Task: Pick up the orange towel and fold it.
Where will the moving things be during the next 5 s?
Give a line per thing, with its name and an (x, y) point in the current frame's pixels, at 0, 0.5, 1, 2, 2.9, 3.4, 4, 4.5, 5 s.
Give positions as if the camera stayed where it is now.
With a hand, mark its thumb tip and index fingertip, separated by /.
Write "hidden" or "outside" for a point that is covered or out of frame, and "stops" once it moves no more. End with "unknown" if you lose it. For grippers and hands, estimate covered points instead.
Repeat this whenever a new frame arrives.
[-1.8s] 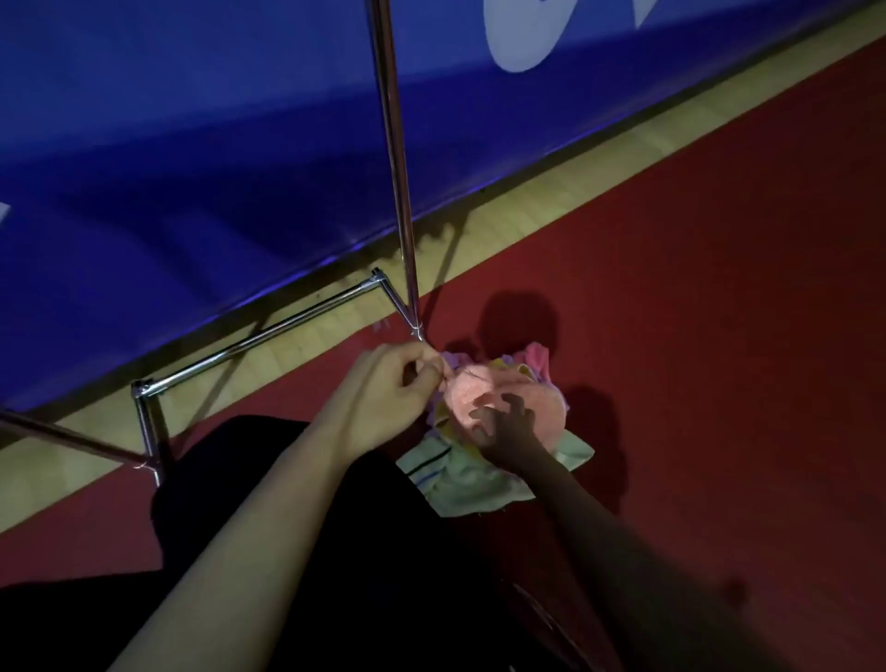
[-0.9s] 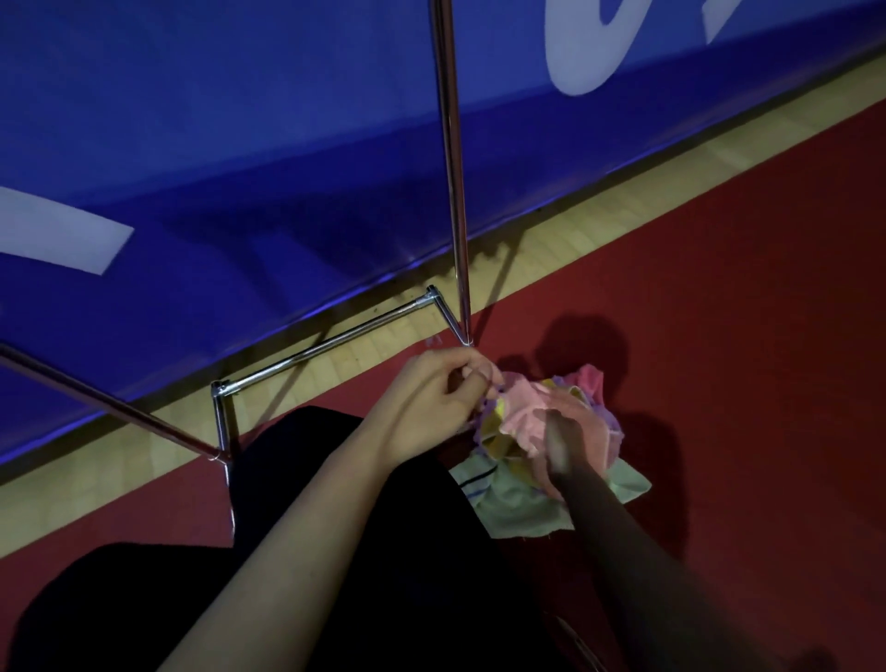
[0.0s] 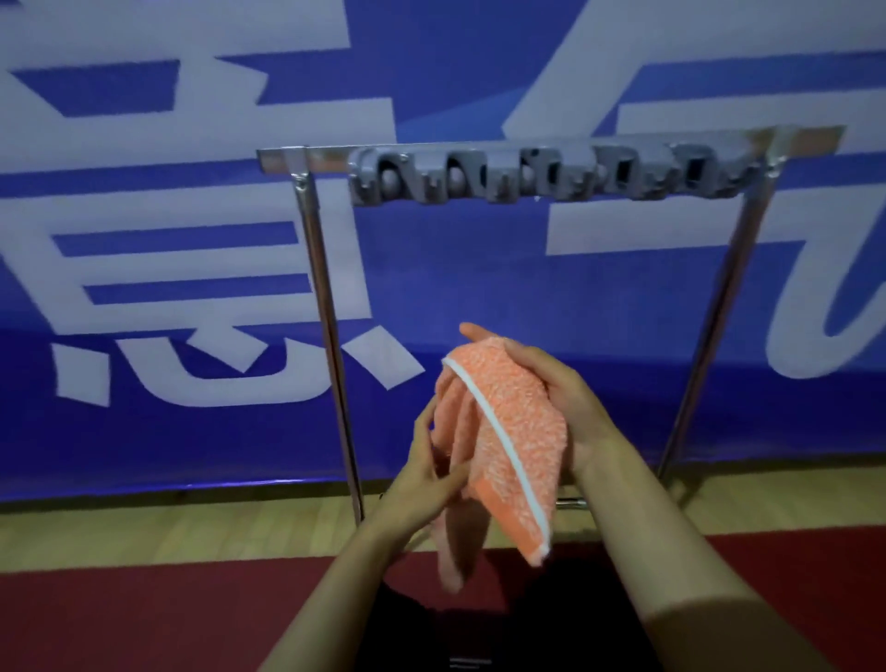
orange towel: (496, 436) (460, 461) (468, 424) (465, 459) (465, 501) (448, 495) (441, 492) (438, 503) (452, 518)
left hand: (483, 458)/(453, 396) (435, 447)/(434, 439) (428, 394)/(446, 402) (364, 400)/(380, 423) (444, 412)/(475, 459) (450, 419)/(456, 447) (414, 404)/(432, 416) (427, 413)/(437, 431) (408, 407)/(418, 434)
right hand: (495, 342)/(456, 333) (489, 393)/(474, 386) (534, 391)/(507, 393) (530, 396)/(518, 381) (461, 438)/(455, 409) (450, 457)/(473, 392) (463, 485)/(462, 432) (475, 495)/(464, 482) (446, 461)/(448, 474)

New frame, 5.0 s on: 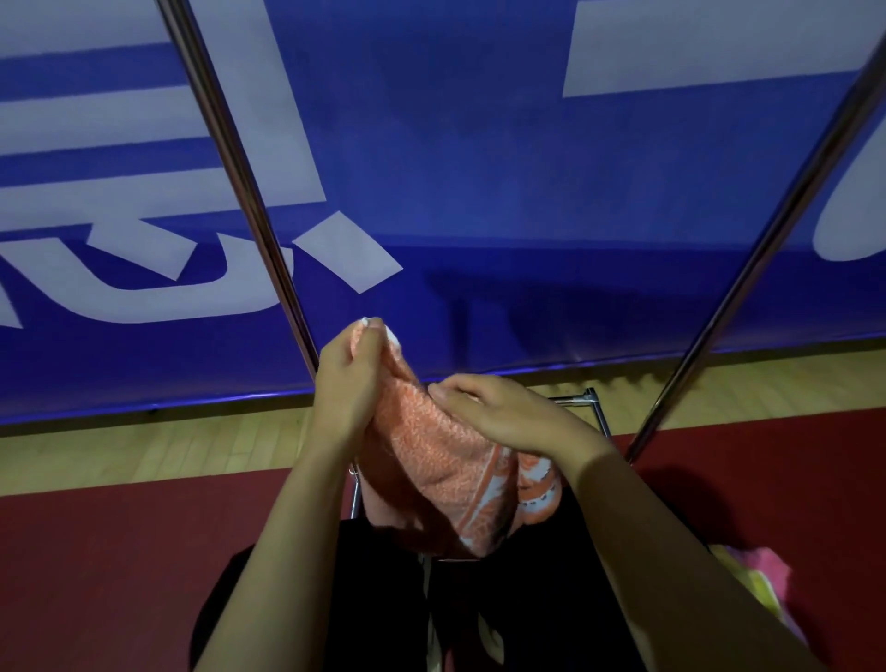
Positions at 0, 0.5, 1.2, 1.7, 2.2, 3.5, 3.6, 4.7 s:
left hand: (375, 321)/(391, 357) (376, 319)/(386, 346) (392, 306)/(412, 360) (357, 298)/(379, 347) (474, 425)/(454, 413) (436, 338)/(456, 370) (450, 341)/(458, 377) (444, 356)/(449, 371)
right hand: (430, 391)/(434, 403) (438, 395)/(458, 404) (420, 445)/(417, 415) (450, 425)/(451, 428) (452, 395)/(464, 403) (459, 372)/(458, 368) (454, 368)/(452, 360) (450, 360)/(441, 354)

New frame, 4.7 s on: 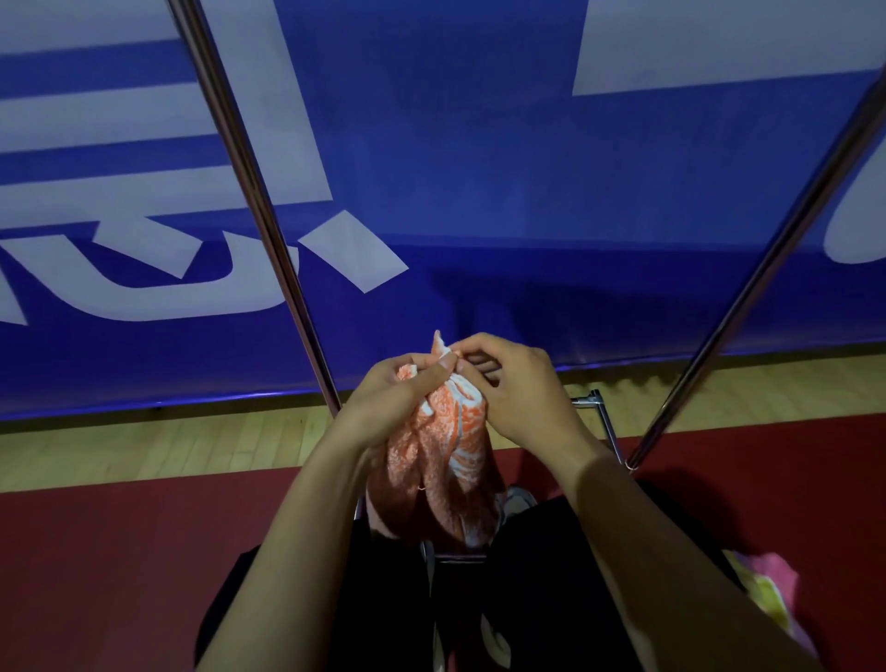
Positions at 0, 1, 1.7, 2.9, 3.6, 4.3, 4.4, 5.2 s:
orange towel: (436, 450) (444, 450) (452, 447) (444, 447) (431, 435) (434, 436) (436, 436) (421, 426)
left hand: (452, 357)/(456, 372) (453, 358)/(462, 373) (448, 400)/(460, 409) (442, 343)/(441, 376) (369, 306)/(386, 336) (316, 302)/(345, 331) (313, 303)/(343, 332) (305, 302)/(339, 313)
right hand: (458, 361)/(449, 355) (481, 340)/(478, 346) (498, 328)/(483, 319) (446, 386)/(455, 381) (475, 415)/(484, 403) (472, 407)/(474, 369) (475, 408)/(482, 374) (481, 408)/(493, 402)

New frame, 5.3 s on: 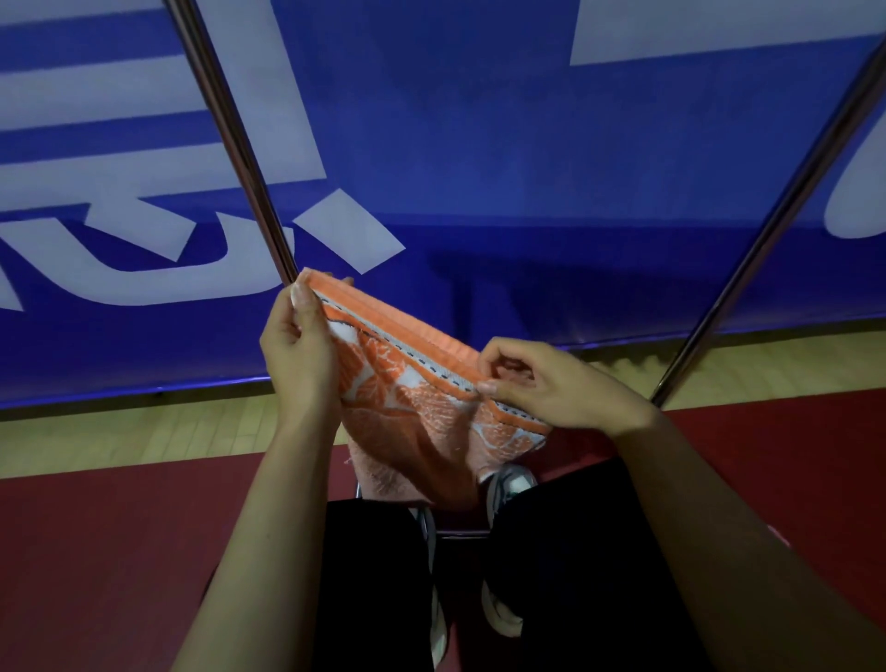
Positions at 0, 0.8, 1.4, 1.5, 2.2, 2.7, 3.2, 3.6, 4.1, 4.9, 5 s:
orange towel: (418, 399) (423, 396) (468, 413) (473, 413) (477, 385) (462, 388) (471, 403) (464, 404) (457, 437) (450, 412) (457, 412)
left hand: (303, 280)/(339, 290) (313, 279)/(346, 301) (422, 329)/(412, 349) (434, 336)/(431, 357) (464, 323)/(473, 336) (460, 332)/(473, 353) (457, 342)/(465, 367) (445, 342)/(452, 369) (448, 353)/(454, 373) (443, 330)/(448, 359) (453, 338)/(452, 362)
right hand: (477, 390)/(489, 387) (488, 381)/(489, 385) (502, 344)/(519, 367) (502, 341)/(516, 363) (489, 336)/(485, 298) (473, 355)/(466, 352) (478, 355)/(466, 358) (484, 345)/(475, 346) (460, 372)/(449, 368) (494, 341)/(493, 346) (503, 337)/(503, 344)

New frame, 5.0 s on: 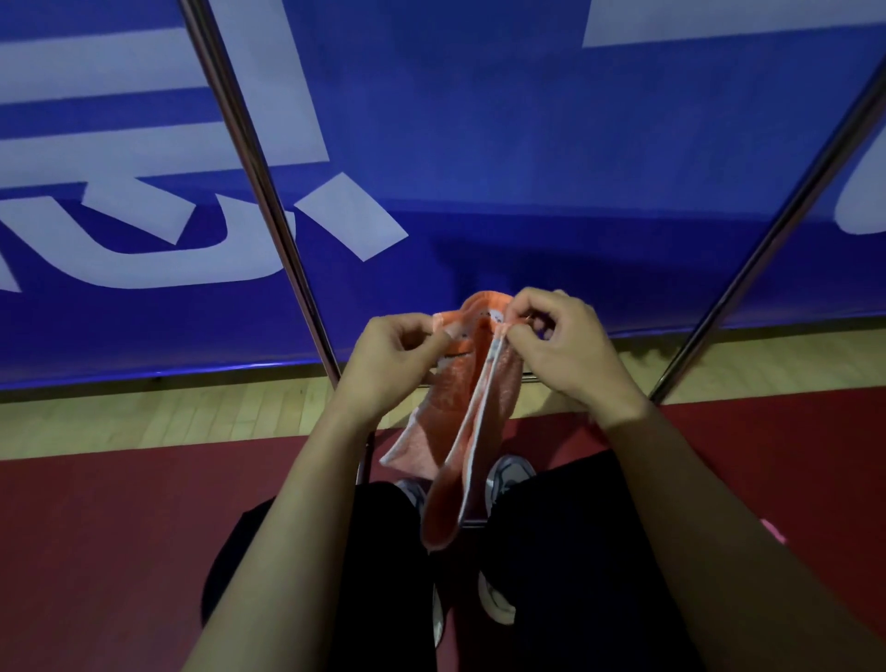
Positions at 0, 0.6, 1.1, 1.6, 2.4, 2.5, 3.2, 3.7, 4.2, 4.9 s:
orange towel: (460, 402) (486, 425) (471, 424) (452, 409) (452, 416) (451, 405) (484, 381) (481, 381) (479, 323) (474, 376)
left hand: (456, 326)/(455, 350) (478, 344)/(491, 358) (488, 352)/(475, 363) (451, 355)/(426, 361) (422, 342)/(405, 354) (413, 334)/(401, 347) (421, 290)/(437, 311) (404, 275)/(432, 288) (403, 273)/(413, 278) (376, 276)/(397, 287)
right hand: (508, 326)/(508, 333) (486, 341)/(489, 339) (471, 354)/(490, 349) (507, 381)/(523, 397) (514, 369)/(517, 378) (510, 356)/(516, 365) (546, 286)/(556, 278) (526, 306)/(500, 309) (532, 294)/(520, 269) (505, 290)/(500, 311)

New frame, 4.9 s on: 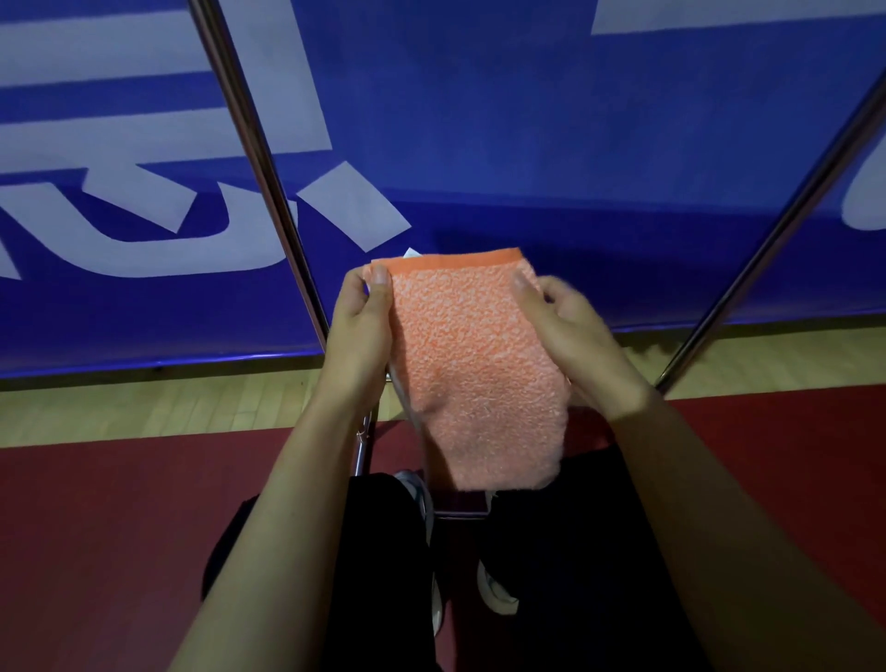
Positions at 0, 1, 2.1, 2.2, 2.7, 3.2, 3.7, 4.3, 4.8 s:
orange towel: (478, 367) (495, 358) (470, 359) (472, 363) (478, 366) (488, 357) (456, 365) (434, 339) (448, 353)
left hand: (380, 265)/(402, 277) (427, 265)/(434, 287) (410, 299)/(396, 305) (403, 293)/(374, 277) (443, 340)/(439, 310) (432, 350)/(427, 341) (443, 333)/(450, 323) (402, 302)/(411, 284) (412, 315)/(420, 289)
right hand: (510, 280)/(505, 302) (545, 247)/(542, 261) (521, 309)/(512, 271) (526, 301)/(509, 280) (525, 315)/(504, 287) (515, 291)/(517, 235) (479, 355)/(491, 279) (489, 355)/(498, 303) (534, 303)/(507, 304)

